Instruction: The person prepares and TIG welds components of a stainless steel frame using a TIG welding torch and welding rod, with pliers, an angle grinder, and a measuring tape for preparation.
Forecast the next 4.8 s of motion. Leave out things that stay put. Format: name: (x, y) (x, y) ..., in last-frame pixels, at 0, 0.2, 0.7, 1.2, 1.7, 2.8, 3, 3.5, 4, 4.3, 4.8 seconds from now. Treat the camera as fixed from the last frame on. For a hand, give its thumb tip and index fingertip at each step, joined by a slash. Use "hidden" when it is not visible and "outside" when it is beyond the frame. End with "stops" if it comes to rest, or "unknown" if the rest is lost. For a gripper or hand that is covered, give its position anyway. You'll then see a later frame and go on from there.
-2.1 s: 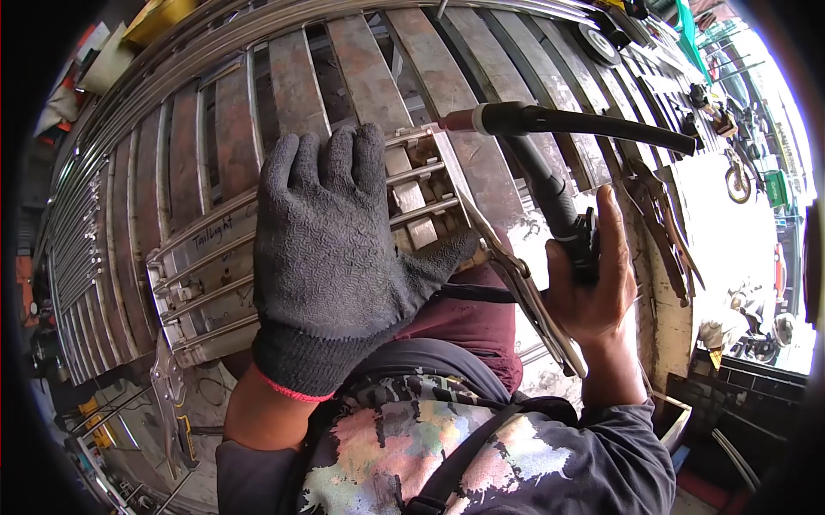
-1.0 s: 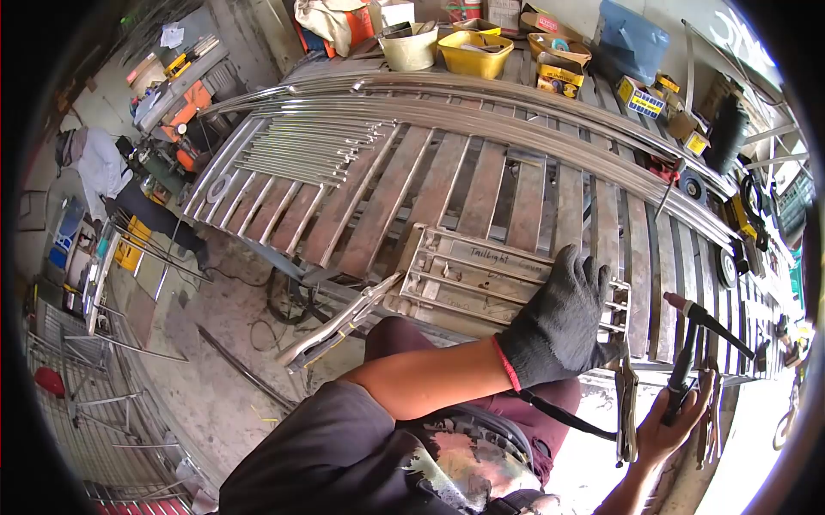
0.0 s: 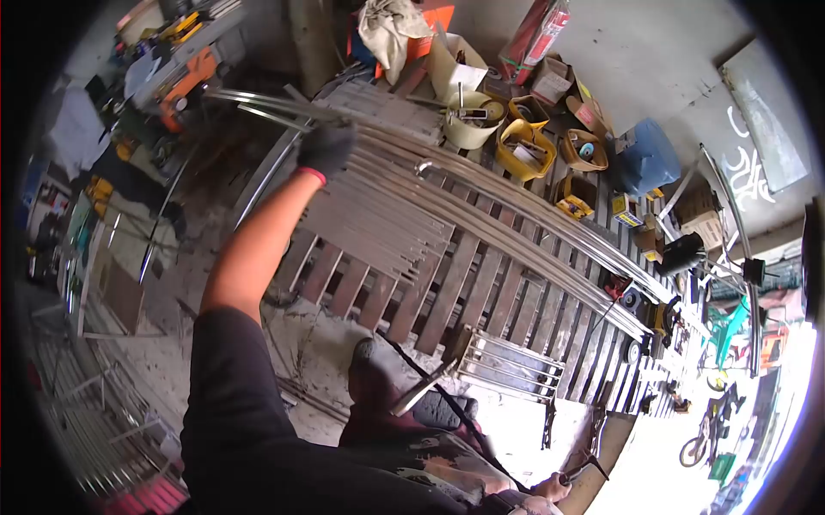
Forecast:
black TIG welding torch: (579, 471) (577, 493) (553, 514) outside outside (591, 456) (601, 425) (604, 390) (586, 408) (581, 410) (577, 395)
left hand: (359, 126)/(352, 130) (340, 76)/(338, 72) (418, 23)/(411, 21) (382, 36)/(378, 34) (373, 26)/(373, 23) (397, 282)/(389, 242) (438, 356)/(430, 315) (557, 395)/(571, 371) (551, 394)/(555, 370) (552, 389)/(557, 368) (550, 385)/(558, 363)
right hand: (557, 474)/(563, 474) (550, 494)/(555, 494) (533, 508)/(532, 511) outside outside (572, 469)/(575, 474) (585, 443)/(590, 442) (587, 414)/(602, 407) (572, 425)/(589, 423) (570, 426)/(588, 423) (572, 411)/(588, 407)

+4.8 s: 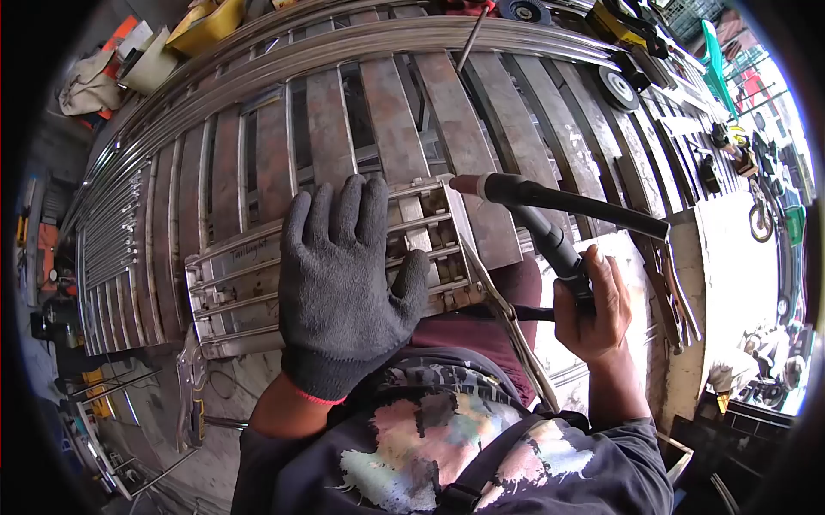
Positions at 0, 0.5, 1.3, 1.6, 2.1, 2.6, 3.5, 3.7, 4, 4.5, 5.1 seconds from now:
black TIG welding torch: (541, 229) (535, 217) (572, 236) (560, 245) (549, 239) (540, 236) (559, 231) (557, 236) (551, 255) (540, 255) (535, 250)
left hand: (416, 253)/(374, 182) (413, 255)/(369, 182) (412, 260)/(370, 185) (414, 267)/(370, 193) (416, 269)/(372, 193) (413, 269)/(372, 192) (413, 267)/(373, 189) (415, 261)/(375, 186) (437, 290)/(388, 204) (416, 311)/(395, 221) (402, 306)/(396, 222)
right hand: (566, 277)/(595, 240) (561, 261)/(582, 218) (574, 283)/(611, 237) (565, 282)/(591, 237) (559, 286)/(592, 232) (554, 283)/(586, 232) (567, 283)/(616, 237) (565, 285)/(609, 239) (563, 304)/(600, 262) (561, 306)/(591, 265) (556, 305)/(584, 263)

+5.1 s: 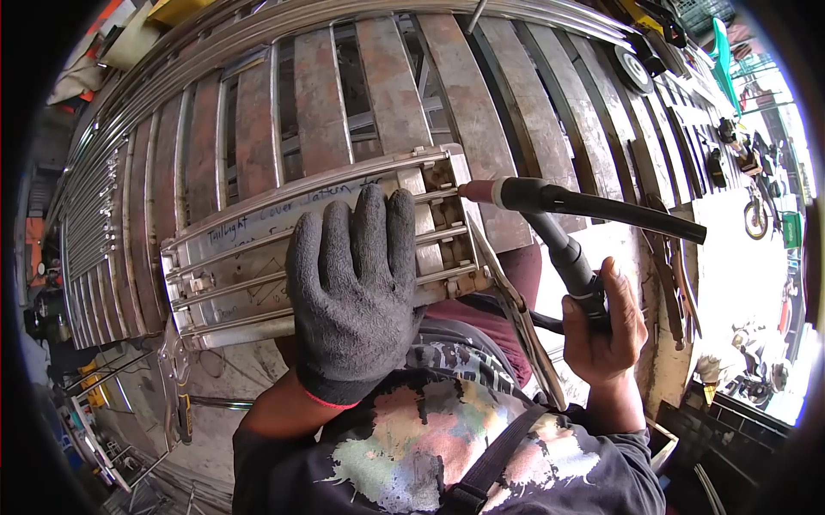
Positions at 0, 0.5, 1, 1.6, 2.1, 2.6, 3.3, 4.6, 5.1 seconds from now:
black TIG welding torch: (552, 234) (550, 235) (571, 250) (560, 278) (568, 278) (692, 281) (613, 280) (576, 262) (589, 275)
left hand: (400, 289)/(396, 197) (401, 279)/(391, 193) (402, 285)/(396, 195) (401, 285)/(410, 228) (398, 285)/(411, 223) (403, 342)/(310, 228) (436, 286)/(420, 211) (390, 276)/(412, 218) (389, 278)/(411, 219)
right hand: (570, 295)/(608, 254) (568, 296)/(598, 254) (581, 310)/(628, 275) (574, 331)/(615, 299) (577, 335)/(623, 304) (665, 353)/(720, 332) (612, 336)/(655, 312) (584, 317)/(618, 284) (596, 330)/(640, 301)

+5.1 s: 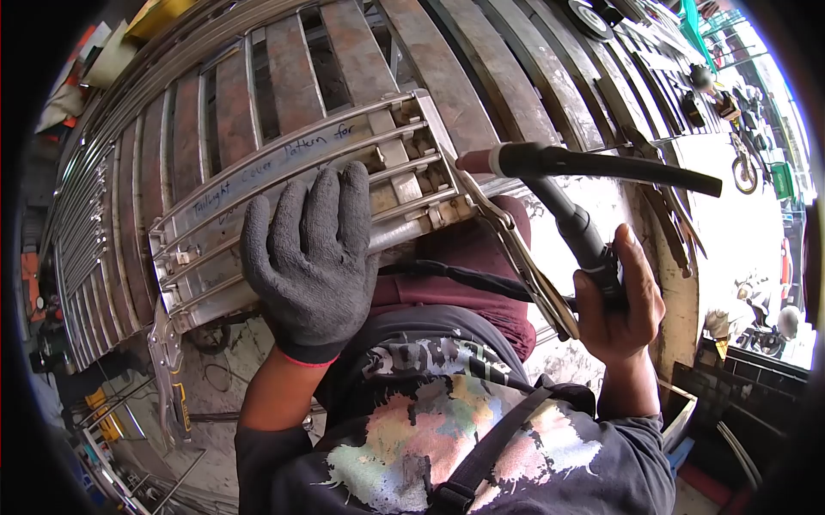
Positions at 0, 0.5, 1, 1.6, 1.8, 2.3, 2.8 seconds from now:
black TIG welding torch: (559, 206) (543, 192) (539, 189) (555, 221) (550, 223) (551, 223) (600, 206)
right hand: (581, 270)/(621, 223) (570, 254)/(601, 203) (569, 254)/(597, 203) (580, 281)/(614, 234) (578, 282)/(607, 234) (581, 284)/(614, 234) (606, 286)/(654, 241)

